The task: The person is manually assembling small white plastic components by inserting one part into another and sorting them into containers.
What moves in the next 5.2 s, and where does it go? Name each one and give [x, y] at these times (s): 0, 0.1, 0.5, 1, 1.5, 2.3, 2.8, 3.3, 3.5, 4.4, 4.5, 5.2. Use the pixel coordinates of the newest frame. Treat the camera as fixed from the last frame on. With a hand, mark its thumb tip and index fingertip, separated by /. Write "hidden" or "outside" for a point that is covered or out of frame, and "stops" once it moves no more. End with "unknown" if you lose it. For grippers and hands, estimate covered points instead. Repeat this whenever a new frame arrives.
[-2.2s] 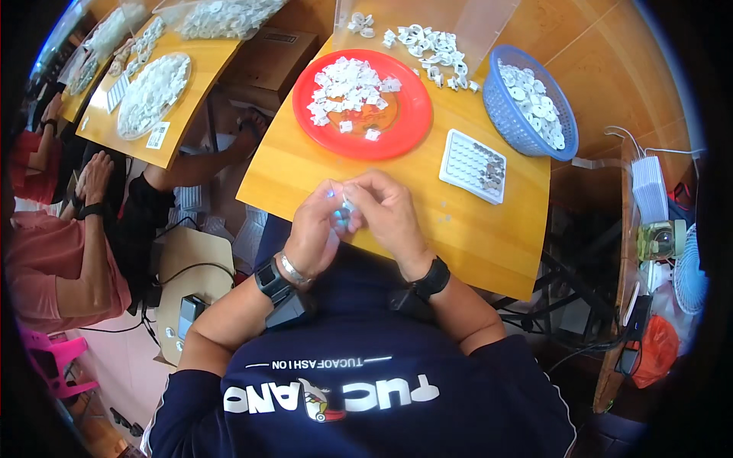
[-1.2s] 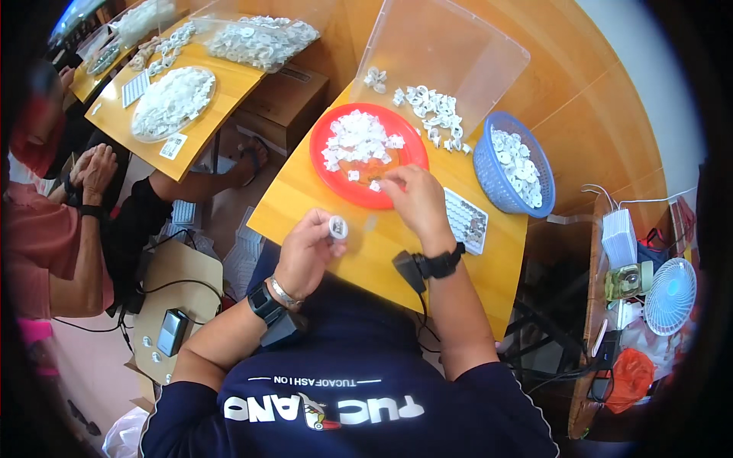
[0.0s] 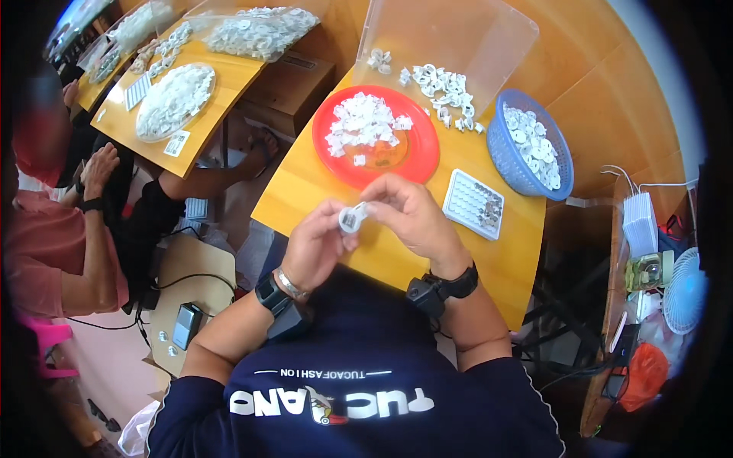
white round plastic housing: [349, 220] [352, 222] [351, 227] [353, 228] [359, 219] [361, 218] [519, 150] hidden hidden hidden hidden hidden
small white plastic insert: [361, 210] [363, 213] [357, 226] [355, 228] [361, 218] [362, 217] hidden hidden hidden hidden hidden hidden
white round plastic housing: hidden hidden hidden hidden hidden hidden hidden hidden [456, 120] [370, 205] [360, 208] [358, 220]
left hand: [337, 212]/[348, 214] [338, 213]/[350, 215] [342, 216]/[353, 218] [340, 220]/[351, 218] [358, 222]/[365, 212] [357, 224]/[361, 209] [341, 224]/[350, 211] [346, 225]/[354, 215] [343, 226]/[351, 217] [362, 203]/[372, 199] [351, 204]/[364, 203] [341, 210]/[363, 213]
right hand: [370, 203]/[359, 197] [370, 208]/[361, 203] [364, 223]/[358, 221] [364, 223]/[364, 217] [373, 217]/[373, 210] [366, 219]/[373, 214] [523, 158]/[524, 155] [489, 121]/[491, 122] [456, 114]/[460, 112] [373, 218]/[379, 193] [361, 227]/[369, 199] [358, 231]/[368, 209]

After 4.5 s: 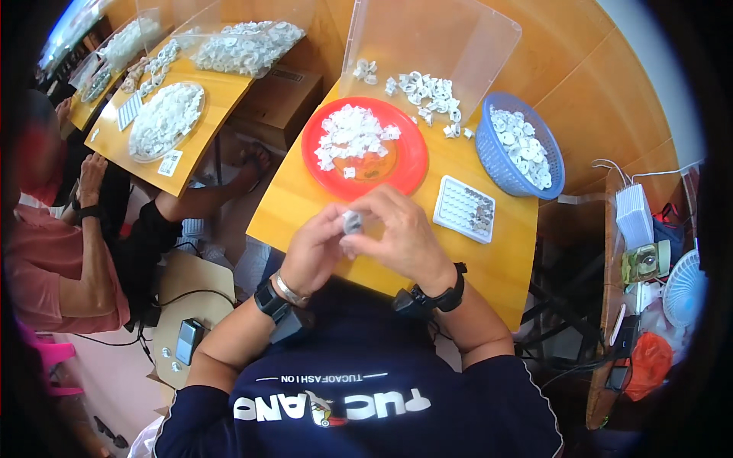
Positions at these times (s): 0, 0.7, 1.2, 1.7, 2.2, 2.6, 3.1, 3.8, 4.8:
white round plastic housing: [350, 221] [350, 233] [353, 226] [349, 231] [342, 228] [349, 235] [347, 236] [349, 239] [343, 240]
tiny metal contact: hidden hidden hidden hidden hidden hidden [384, 231] [360, 231] [357, 244]
left hand: [342, 217]/[354, 216] [333, 223]/[354, 225] [336, 218]/[355, 222] [336, 221]/[346, 223] [329, 222]/[338, 223] [333, 226]/[346, 228] [334, 228]/[347, 229] [336, 230]/[350, 232] [328, 227]/[347, 232]
right hand: [352, 239]/[358, 212] [350, 244]/[358, 221] [353, 236]/[365, 218] [353, 249]/[361, 224] [479, 216]/[480, 214] [475, 208]/[477, 206] [388, 230]/[387, 222] [371, 233]/[372, 229] [367, 248]/[369, 244]

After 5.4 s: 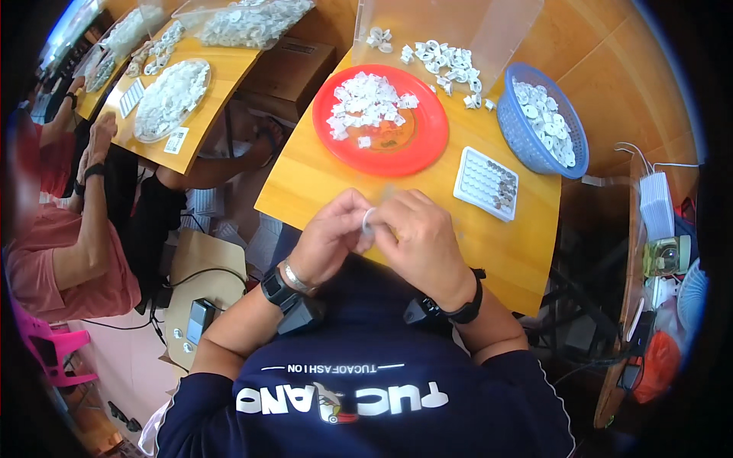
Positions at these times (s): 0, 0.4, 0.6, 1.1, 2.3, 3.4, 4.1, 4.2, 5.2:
tiny metal contact: hidden hidden hidden hidden [491, 185] [371, 215] [371, 224] [371, 224] hidden
right hand: [383, 222]/[383, 221] [374, 221]/[382, 222] [406, 208]/[410, 205] [500, 201]/[502, 196] [493, 193]/[492, 188] [384, 216]/[383, 210] [376, 224]/[378, 215] [376, 224]/[378, 216] [373, 214]/[378, 214]

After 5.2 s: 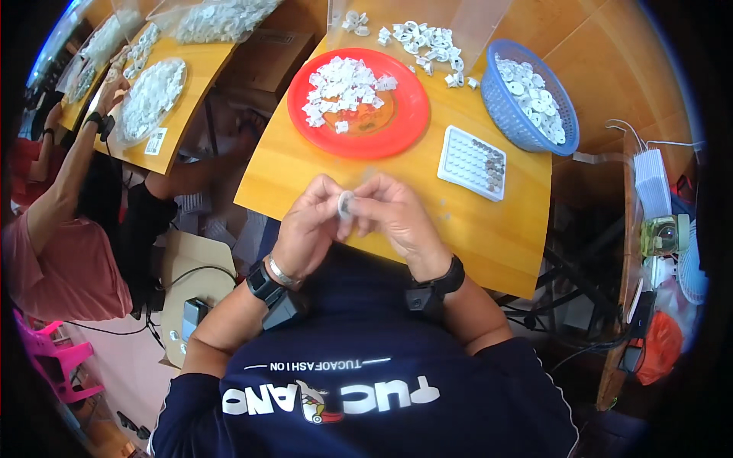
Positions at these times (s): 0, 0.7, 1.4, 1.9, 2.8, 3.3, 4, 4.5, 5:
right hand: [352, 201]/[358, 200] [350, 204]/[355, 200] [356, 202]/[353, 197] stops

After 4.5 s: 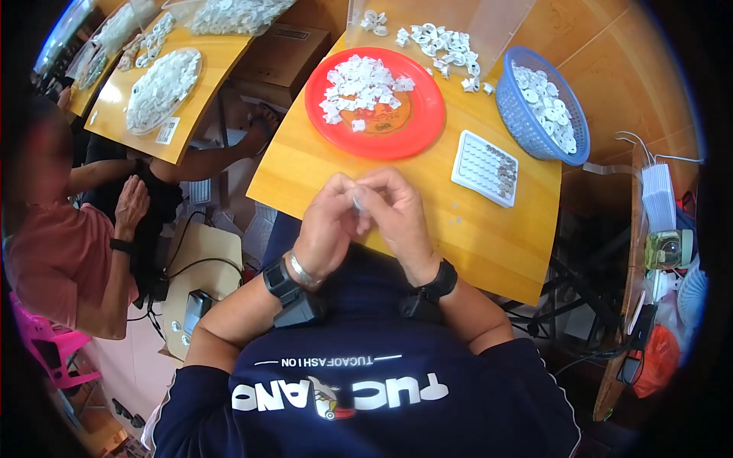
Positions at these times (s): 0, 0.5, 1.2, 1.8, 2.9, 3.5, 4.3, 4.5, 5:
white round plastic housing: [357, 199] [367, 195] [381, 202] [380, 192] [379, 196] [360, 184] [314, 176] [321, 178] [328, 184]
left hand: [351, 186]/[355, 196] [355, 180]/[362, 188] [371, 184]/[377, 190] [368, 182]/[375, 186] [371, 187]/[372, 194] [352, 177]/[358, 182] [300, 171]/[310, 172] [304, 171]/[313, 174] [313, 176]/[321, 180]
right hand: [360, 189]/[363, 191] [371, 181]/[370, 176] [382, 185]/[388, 181] [386, 184]/[390, 185] [385, 191]/[381, 184] [369, 196]/[374, 187] [489, 154]/[493, 147] [490, 141]/[493, 135] [356, 129]/[366, 122]

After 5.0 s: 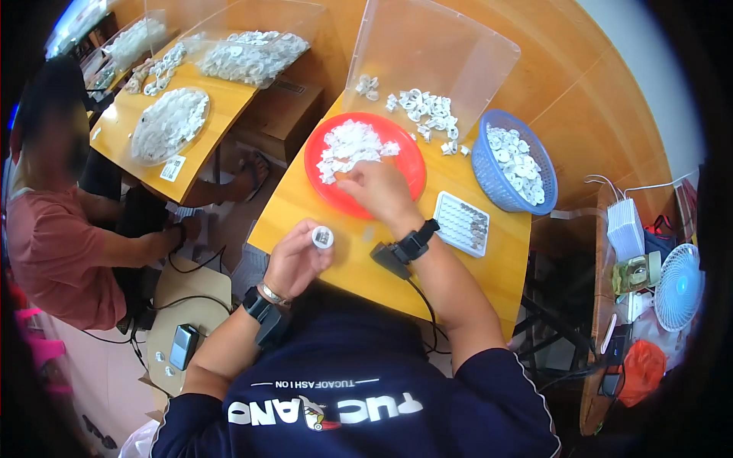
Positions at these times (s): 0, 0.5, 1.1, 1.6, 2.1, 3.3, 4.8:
white round plastic housing: [322, 237] [322, 238] [332, 244] [338, 253] [340, 256] [341, 240] [346, 245]
small white plastic insert: [342, 180] [358, 184] [347, 230] [346, 254] [343, 255] [344, 239] [348, 244]
left hand: [310, 229]/[316, 233] [309, 231]/[319, 232] [318, 235]/[329, 238] [326, 239]/[337, 244] [332, 243]/[341, 245] [332, 240]/[340, 234] [334, 248]/[336, 240]
right hand: [348, 189]/[356, 183] [364, 182]/[365, 182] [355, 226]/[344, 218] [353, 246]/[346, 242] [348, 249]/[348, 245] stops

